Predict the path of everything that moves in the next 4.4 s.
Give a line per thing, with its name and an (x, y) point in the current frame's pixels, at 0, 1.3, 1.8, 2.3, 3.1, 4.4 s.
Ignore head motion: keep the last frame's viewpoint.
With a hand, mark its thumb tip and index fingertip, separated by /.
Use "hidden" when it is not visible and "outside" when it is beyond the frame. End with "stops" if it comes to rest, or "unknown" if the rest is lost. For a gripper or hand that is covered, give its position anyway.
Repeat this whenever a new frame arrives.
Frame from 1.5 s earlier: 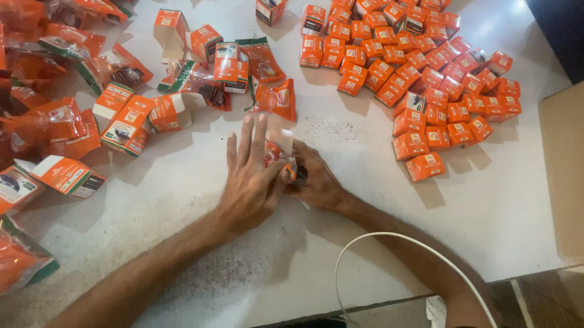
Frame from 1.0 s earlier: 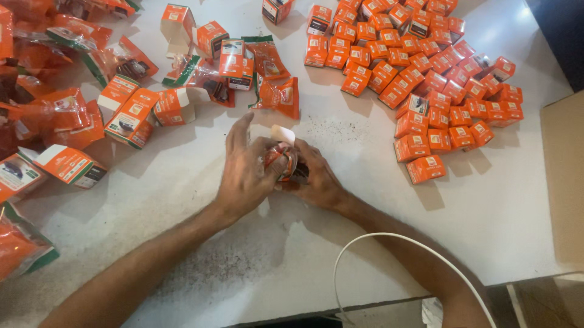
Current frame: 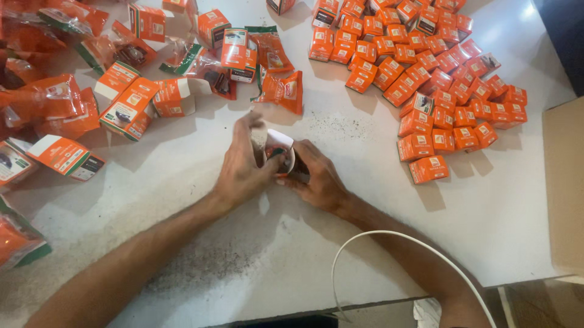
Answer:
small orange carton: (282, 159) (284, 164) (284, 166) (379, 96) stops
small orange carton: (173, 97) (173, 97) (173, 97) (268, 130) (296, 158) (283, 156)
orange and green plastic packet: (281, 90) (281, 90) (281, 90) (281, 90) (277, 151) (281, 156)
left hand: (276, 158)/(257, 123) (277, 180)/(280, 161) (277, 185)/(277, 172) (263, 142)/(251, 118) (273, 159)/(268, 143) (267, 147)/(276, 146)
right hand: (278, 182)/(287, 148) (286, 179)/(301, 155) (282, 179)/(284, 157) (280, 177)/(300, 124) (281, 174)/(297, 144) (282, 175)/(285, 149)

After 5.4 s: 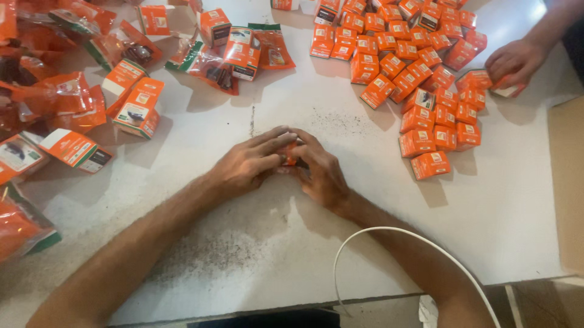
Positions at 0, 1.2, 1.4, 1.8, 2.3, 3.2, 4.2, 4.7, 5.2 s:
small orange carton: (290, 155) (358, 80) stops
small orange carton: (139, 108) (293, 146) (288, 148) (293, 153) (286, 149) (280, 152) (293, 157) (353, 102) (353, 102)
small orange carton: (242, 52) (242, 52) (242, 52) (242, 52) (242, 52) (242, 52) (242, 52) (308, 58) (329, 106)
orange and green plastic packet: (206, 67) (221, 70) (253, 99) (269, 144) (280, 151) (278, 147) hidden hidden hidden
left hand: (284, 168)/(288, 155) (223, 101)/(235, 48) (243, 122)/(251, 96) (267, 159)/(258, 146) (277, 169)/(280, 146) (268, 146)/(275, 146) (283, 168)/(281, 158) (295, 90)/(288, 49) (305, 74)/(297, 60)
right hand: (286, 168)/(294, 153) (282, 163)/(291, 131) (283, 166)/(293, 129) (285, 173)/(290, 152) (282, 174)/(285, 146) (284, 171)/(284, 149) (287, 168)/(295, 147) (312, 136)/(326, 112) (310, 133)/(332, 104)

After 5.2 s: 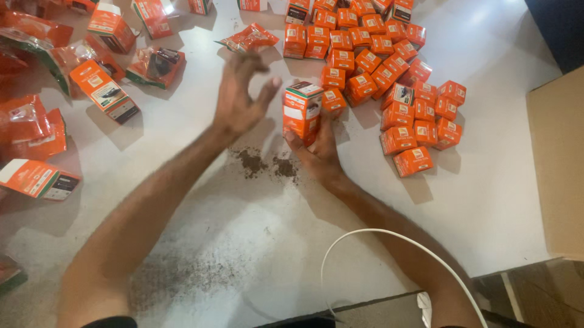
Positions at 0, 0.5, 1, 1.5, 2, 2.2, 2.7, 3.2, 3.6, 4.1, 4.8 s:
small orange carton: (301, 112) (289, 131) (284, 139) (283, 155) (279, 151) (278, 162) (274, 159) (265, 162) (264, 161) (278, 162) (299, 70)
orange and green plastic packet: (249, 38) (249, 38) (263, 60) (243, 169) (241, 171) (262, 165) (267, 162) hidden hidden hidden hidden
left hand: (277, 77)/(268, 63) (238, 30)/(229, 13) (264, 70)/(258, 49) (261, 172)/(233, 167) (257, 181)/(230, 181) (270, 174)/(260, 162) (272, 169)/(273, 159) (259, 154)/(258, 149) (262, 152)/(260, 154) (267, 176)/(266, 164) (168, 100)/(132, 63)
right hand: (289, 137)/(309, 106) (283, 144)/(302, 104) (281, 150)/(293, 109) (274, 175)/(281, 135) (272, 167)/(284, 138) (266, 190)/(276, 140) (267, 185)/(268, 151) (268, 182)/(269, 150) (265, 178)/(263, 153) (269, 174)/(290, 155) (288, 140)/(306, 103)

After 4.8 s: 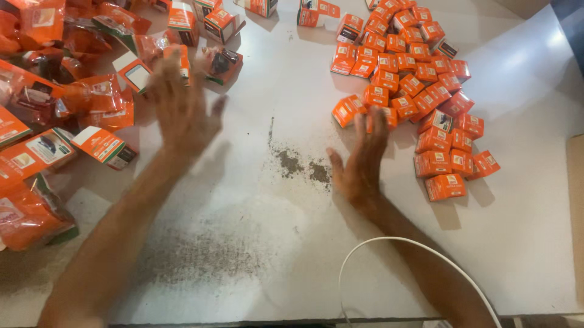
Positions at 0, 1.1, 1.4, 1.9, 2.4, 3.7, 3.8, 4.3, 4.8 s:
small orange carton: (177, 64) (312, 164) (303, 161) (297, 158) (292, 157) (301, 161) (305, 163) (295, 161) (299, 163)
orange and green plastic packet: (222, 65) (298, 169) (296, 162) (293, 159) (289, 156) hidden hidden hidden hidden
left hand: (224, 98)/(202, 62) (283, 165)/(287, 162) (295, 175)/(303, 157) (288, 157)/(274, 135) (277, 154)/(290, 149) (292, 174)/(294, 162) (294, 177)/(296, 167) (285, 167)/(294, 150) (290, 170)/(294, 153)
right hand: (326, 150)/(351, 117) (298, 179)/(305, 156) (297, 177)/(303, 154) (295, 179)/(310, 147) (301, 176)/(298, 151) (302, 176)/(314, 152) (302, 177)/(313, 150) (295, 174)/(299, 158) (307, 180)/(297, 154)

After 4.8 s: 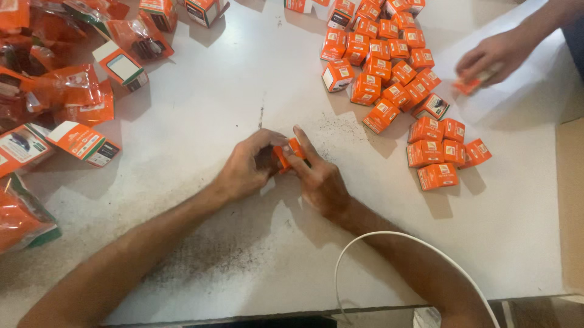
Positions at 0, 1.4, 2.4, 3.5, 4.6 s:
small orange carton: (289, 155) (354, 98) stops
small orange carton: (121, 67) (294, 140) (290, 153) (290, 157) (334, 105)
small orange carton: hidden hidden (218, 44) (218, 44) outside
orange and green plastic packet: (141, 38) hidden (290, 157) hidden hidden
left hand: (280, 163)/(284, 145) (171, 58)/(157, 7) (284, 159)/(289, 149) (282, 146)/(291, 134) (226, 1)/outside
right hand: (298, 172)/(287, 146) (287, 158)/(298, 129) (280, 174)/(288, 148) (285, 167)/(295, 147) (286, 154)/(297, 121)

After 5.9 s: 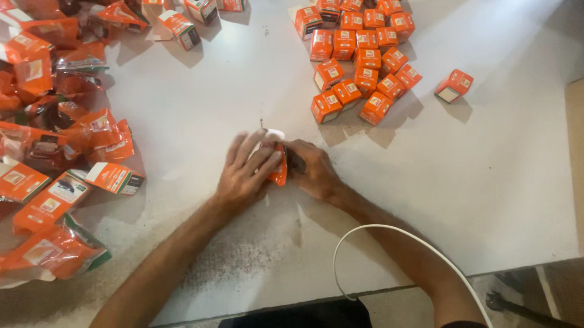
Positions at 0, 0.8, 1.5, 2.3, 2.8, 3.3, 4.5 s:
small orange carton: (281, 153) (270, 151) (273, 155) (300, 113) (342, 87) stops
small orange carton: (181, 29) (181, 29) (181, 29) (181, 29) (229, 41) (273, 131) (289, 157)
orange and green plastic packet: (276, 164) (267, 150) hidden hidden hidden hidden hidden
left hand: (271, 172)/(278, 154) (272, 146)/(266, 143) (274, 165)/(275, 147) (248, 119)/(241, 102) (250, 69)/(246, 63) outside (240, 169)/(238, 145)
right hand: (282, 173)/(279, 142) (278, 171)/(276, 141) (279, 167)/(285, 149) (288, 129)/(297, 101) (284, 130)/(292, 98) (269, 153)/(277, 120) (287, 168)/(289, 140)

